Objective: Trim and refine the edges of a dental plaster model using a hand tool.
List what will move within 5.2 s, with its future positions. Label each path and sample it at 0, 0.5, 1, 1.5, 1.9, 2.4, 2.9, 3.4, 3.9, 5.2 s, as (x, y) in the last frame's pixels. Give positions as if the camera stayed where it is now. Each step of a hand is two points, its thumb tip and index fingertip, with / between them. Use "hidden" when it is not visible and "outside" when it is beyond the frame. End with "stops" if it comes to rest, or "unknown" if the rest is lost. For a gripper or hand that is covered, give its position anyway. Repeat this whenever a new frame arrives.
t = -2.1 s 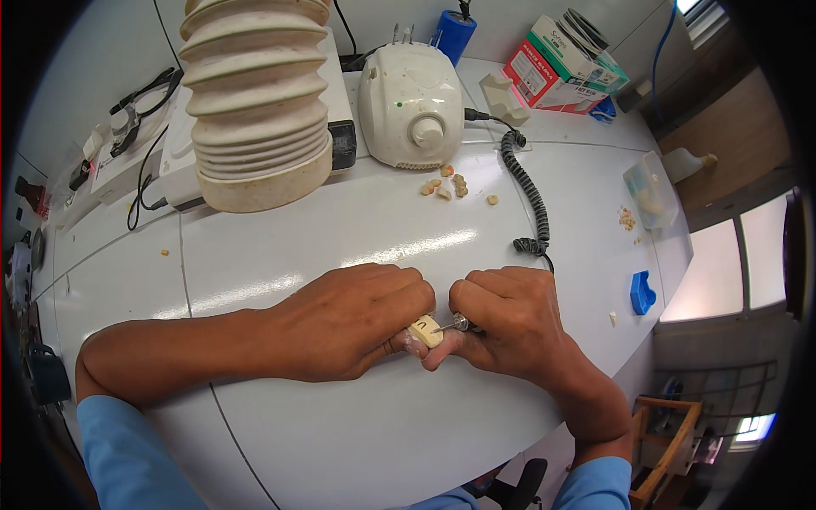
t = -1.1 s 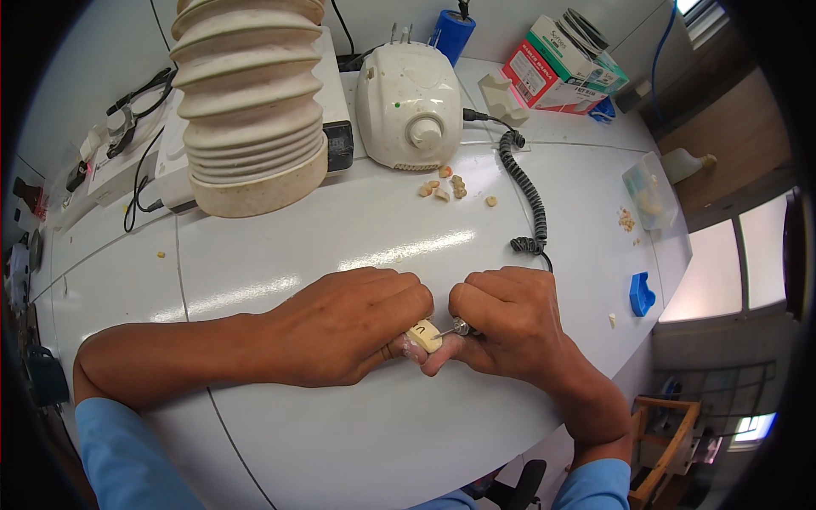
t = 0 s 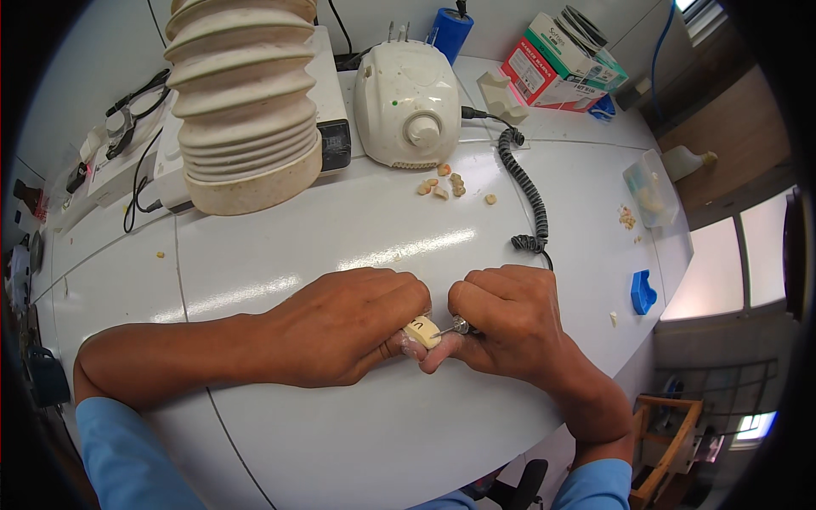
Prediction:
rotary handpiece with coiled cord: (462, 325) (462, 330) (467, 322) (476, 307) (461, 323) (462, 328) (460, 327) (463, 331) (471, 305) hidden
left hand: (410, 354)/(411, 323) (407, 352)/(409, 321) (412, 354)/(416, 321) (404, 334)/(427, 299) (401, 347)/(404, 327) (403, 350)/(403, 329) (403, 350)/(403, 329) (405, 350)/(404, 328) (420, 353)/(425, 310) (405, 344)/(414, 320)
right hand: (411, 363)/(473, 321) (415, 365)/(472, 320) (415, 363)/(474, 319) (421, 341)/(483, 304) (417, 363)/(475, 319) (418, 370)/(474, 321) (416, 365)/(473, 322) (417, 367)/(474, 324) (416, 350)/(482, 306) unknown

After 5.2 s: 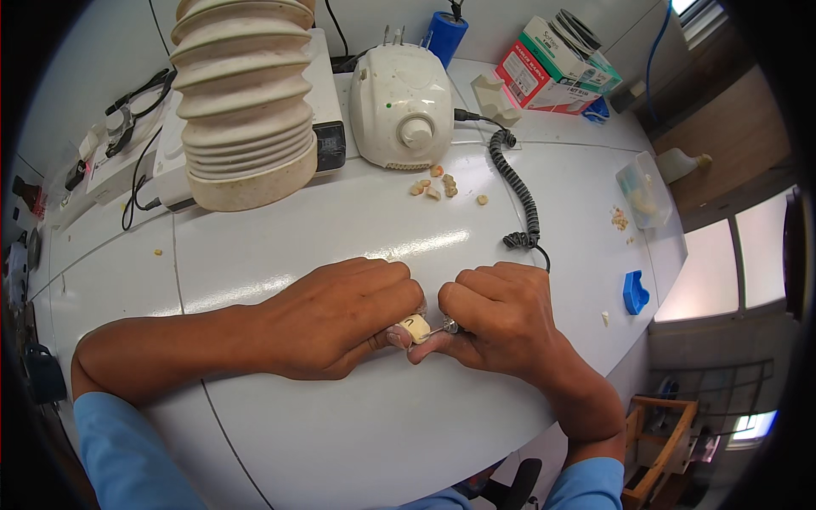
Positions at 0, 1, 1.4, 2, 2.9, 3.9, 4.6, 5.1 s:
yellow dental plaster model: (414, 328) (414, 328) (416, 328) (417, 330) (419, 328) (417, 329) (418, 321) (410, 300)
rotary handpiece with coiled cord: hidden (447, 319) (450, 322) (454, 324) hidden hidden (456, 321) (470, 295)
left hand: (397, 341)/(406, 318) (403, 343)/(398, 323) (405, 342)/(398, 323) (401, 344)/(404, 321) (403, 345)/(408, 319) (404, 345)/(398, 321) (412, 339)/(402, 315) (405, 334)/(418, 287)

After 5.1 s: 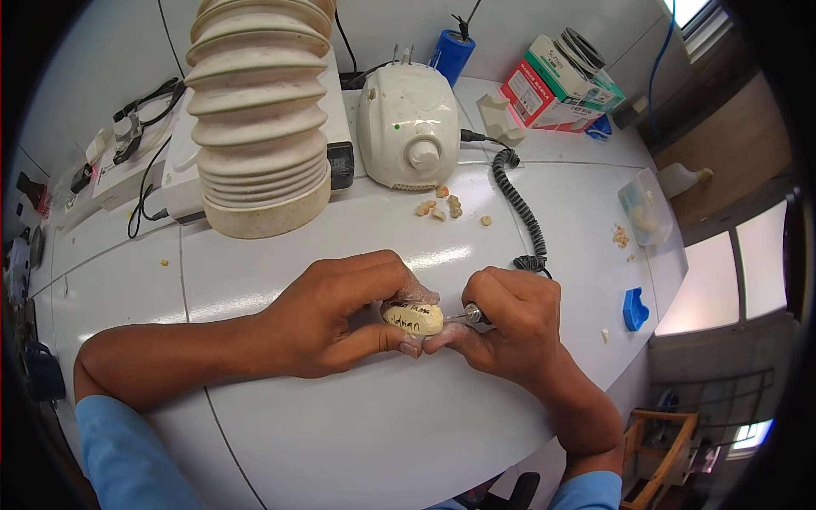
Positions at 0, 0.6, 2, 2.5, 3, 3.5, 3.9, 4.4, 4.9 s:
yellow dental plaster model: (414, 317) (411, 315) (403, 311) (402, 304) (413, 303) (409, 305) stops
rotary handpiece with coiled cord: (473, 314) (472, 304) (465, 297) (463, 301) (469, 295) (456, 301) (455, 295) (451, 290) (442, 288)
left hand: (408, 351)/(422, 305) (409, 356)/(407, 305) (399, 341)/(412, 300) (409, 352)/(436, 269) (401, 346)/(440, 260) (404, 349)/(435, 272) (408, 350)/(431, 276) (405, 352)/(422, 275) (405, 351)/(409, 284)
right hand: (418, 341)/(478, 312) (423, 326)/(478, 306) (426, 300)/(478, 303) (420, 320)/(467, 302) (425, 318)/(474, 300) (414, 338)/(463, 303) (410, 338)/(461, 299) (453, 306)/(462, 295) (446, 302)/(456, 295)

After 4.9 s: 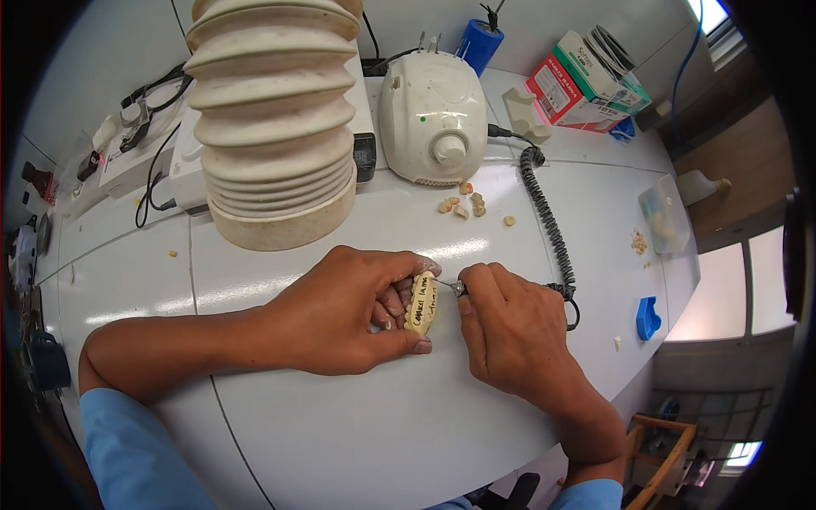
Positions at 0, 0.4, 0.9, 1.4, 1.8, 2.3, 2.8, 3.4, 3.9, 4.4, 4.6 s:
rotary handpiece with coiled cord: (460, 288) (461, 289) (459, 290) (460, 294) (459, 295) (461, 295) (463, 292) (457, 305) (456, 310) (454, 316) (454, 320)
right hand: (464, 302)/(474, 296) (464, 303)/(473, 295) (464, 303)/(473, 296) (462, 305)/(474, 299) (464, 306)/(474, 298) (465, 309)/(475, 301) (466, 309)/(477, 303) (463, 314)/(475, 307) (461, 321)/(472, 311) (462, 333)/(469, 316) (462, 334)/(467, 318)

